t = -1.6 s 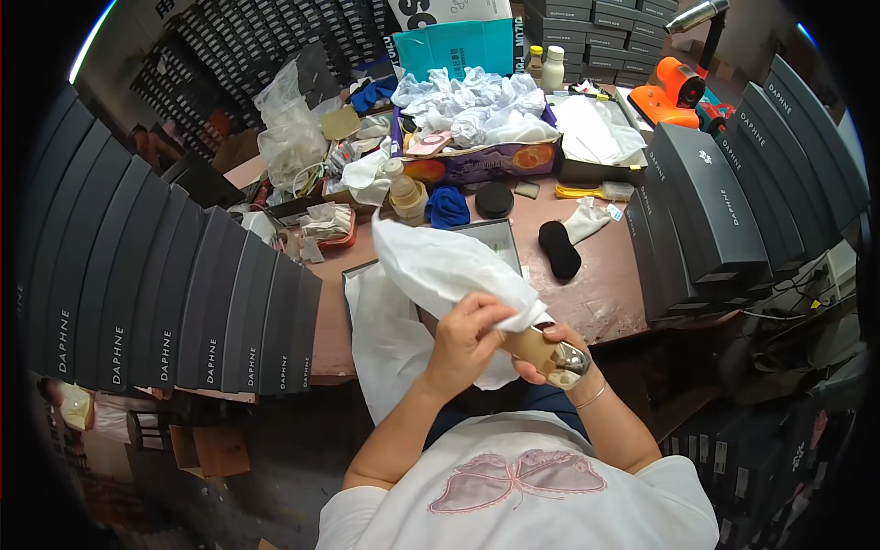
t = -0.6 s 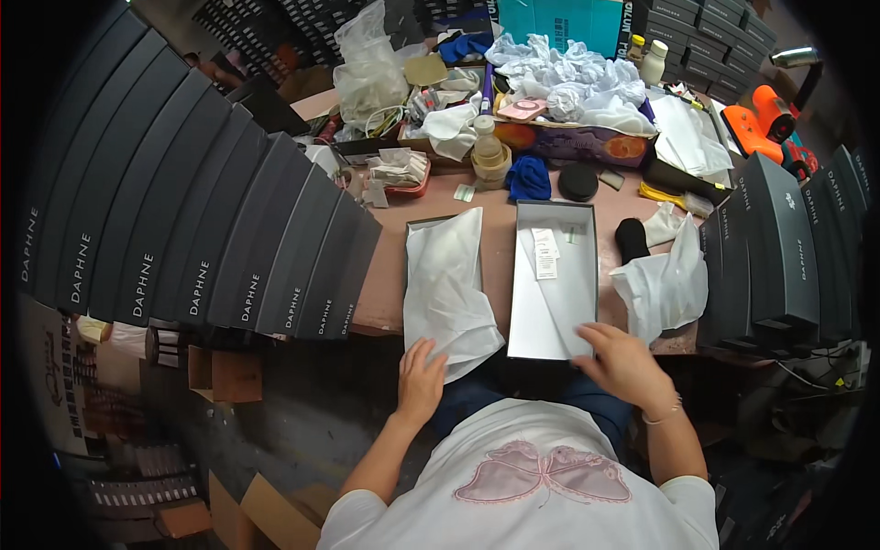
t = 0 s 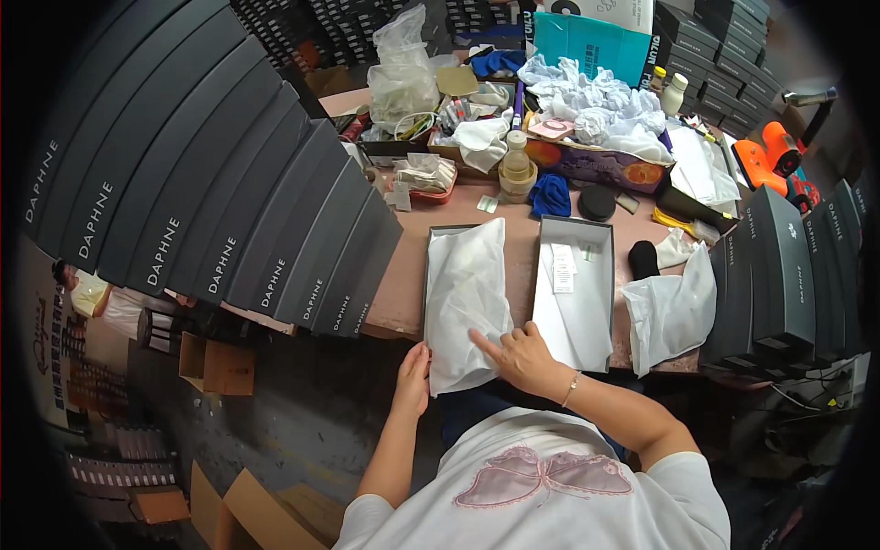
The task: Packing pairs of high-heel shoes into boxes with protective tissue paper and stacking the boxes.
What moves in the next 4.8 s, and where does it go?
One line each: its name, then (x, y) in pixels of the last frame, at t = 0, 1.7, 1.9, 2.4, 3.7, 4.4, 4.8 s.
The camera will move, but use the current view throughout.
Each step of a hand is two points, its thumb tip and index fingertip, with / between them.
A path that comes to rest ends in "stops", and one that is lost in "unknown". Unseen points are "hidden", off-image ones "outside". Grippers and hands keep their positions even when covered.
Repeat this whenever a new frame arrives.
white tissue bag with shoe: (671, 313) (671, 313) (671, 313) (671, 313) (694, 303) (565, 288) hidden
white tissue bag with shoe: (466, 302) (571, 301) (554, 300) (560, 305) (563, 289) hidden hidden
gray DAPHNE shoebox lid: (458, 282) (458, 282) (458, 282) (458, 282) (458, 282) (458, 282) (598, 271)
left hand: (421, 348)/(430, 342) (565, 268)/(572, 270) (557, 273)/(569, 270) (548, 298)/(550, 293) (640, 277)/(646, 233) (517, 320)/(510, 303) (528, 334)/(538, 316)
right hand: (502, 365)/(475, 323) (551, 330)/(566, 291) (542, 328)/(559, 288) (578, 367)/(587, 337) (741, 386)/(745, 332) (584, 310)/(593, 285) (619, 316)/(631, 280)

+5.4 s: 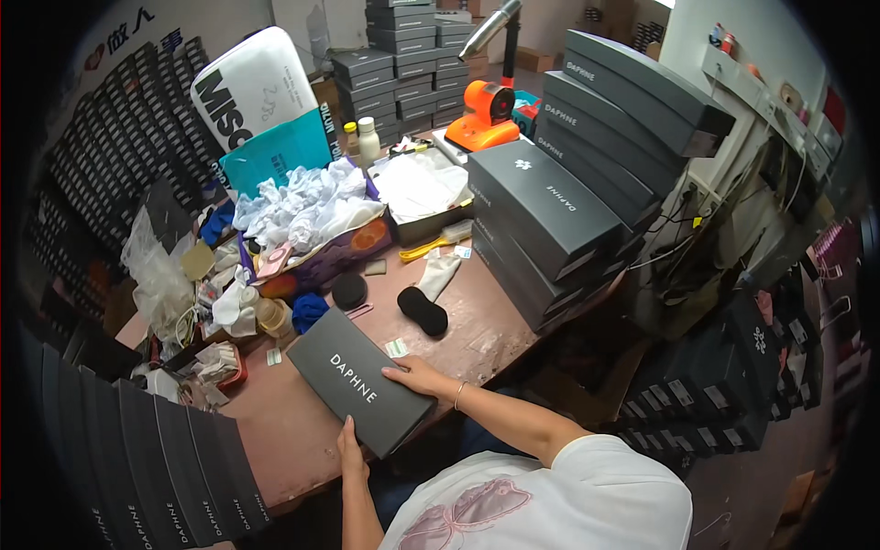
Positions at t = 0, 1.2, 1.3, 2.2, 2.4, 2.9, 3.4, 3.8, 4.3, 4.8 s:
gray shoebox base: hidden hidden hidden hidden hidden (352, 445) (389, 400) (383, 396) (360, 388) (360, 388)
gray DAPHNE shoebox lid with flower logo: hidden hidden hidden hidden hidden (334, 407) (387, 384) (377, 381) (319, 443) (297, 448)
left hand: (350, 420)/(361, 415) (391, 441)/(368, 379) (349, 461)/(324, 410) (336, 453)/(318, 426) (283, 451)/(256, 412) (325, 425)/(330, 405) (377, 416)/(381, 416) (346, 413)/(363, 403) (310, 461)/(276, 438) (381, 446)/(325, 421)

